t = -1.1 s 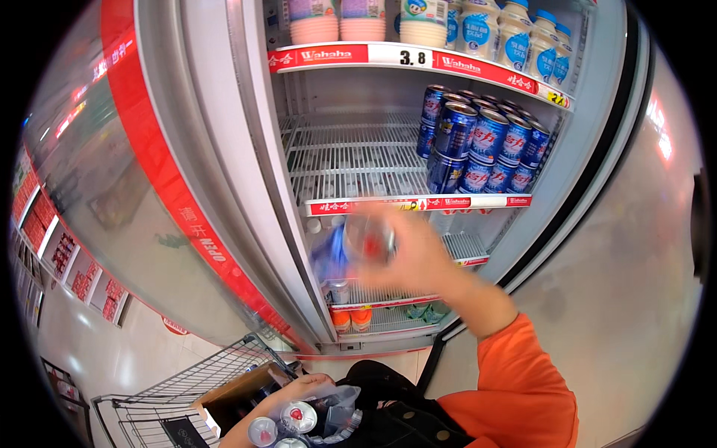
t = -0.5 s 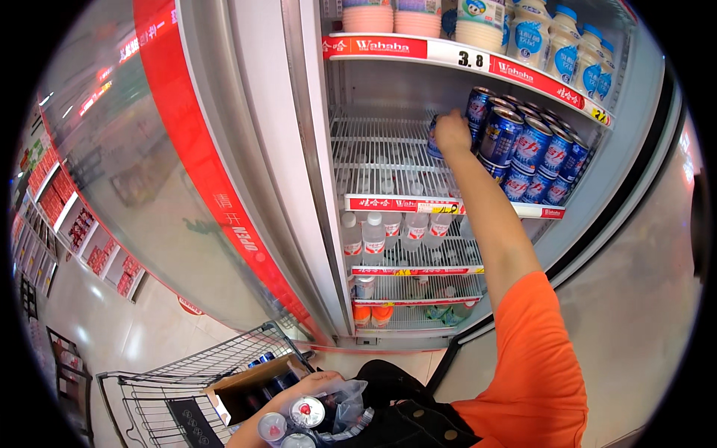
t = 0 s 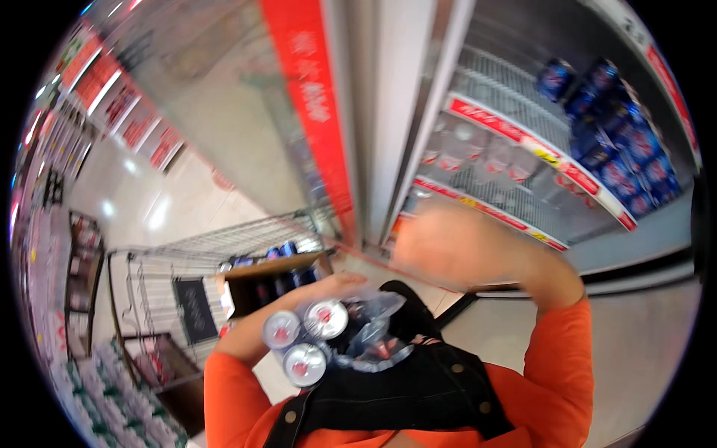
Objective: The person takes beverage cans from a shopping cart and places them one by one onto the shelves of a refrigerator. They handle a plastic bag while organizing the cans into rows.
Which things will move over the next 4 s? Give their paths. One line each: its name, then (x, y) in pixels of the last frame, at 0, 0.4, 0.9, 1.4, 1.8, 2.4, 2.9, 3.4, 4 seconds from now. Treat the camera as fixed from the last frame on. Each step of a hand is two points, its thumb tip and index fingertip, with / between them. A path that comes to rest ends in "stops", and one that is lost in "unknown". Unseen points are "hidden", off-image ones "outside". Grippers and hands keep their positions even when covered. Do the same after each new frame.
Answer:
blue beverage can: (326, 320) (332, 317) (570, 88) (580, 57) stops
clear plastic-wrapped pack of cans: (330, 338) (321, 342) (336, 330) (328, 323) (328, 327) (334, 331) (341, 332) (324, 327) (341, 324)
left hand: (368, 294)/(373, 298) (371, 292)/(375, 294) (373, 291)/(374, 295) (356, 304)/(355, 308) (362, 294)/(364, 295) (346, 257)/(358, 262) (317, 293)/(330, 285) (289, 308)/(301, 305) (306, 339)/(319, 300)
right hand: (418, 243)/(407, 233) (346, 345)/(339, 307) (559, 109)/(581, 76) (575, 50)/(588, 43) (493, 115)/(489, 103) (356, 357)/(331, 317) (361, 320)/(368, 321) (344, 307)/(359, 302) (354, 316)/(359, 316)

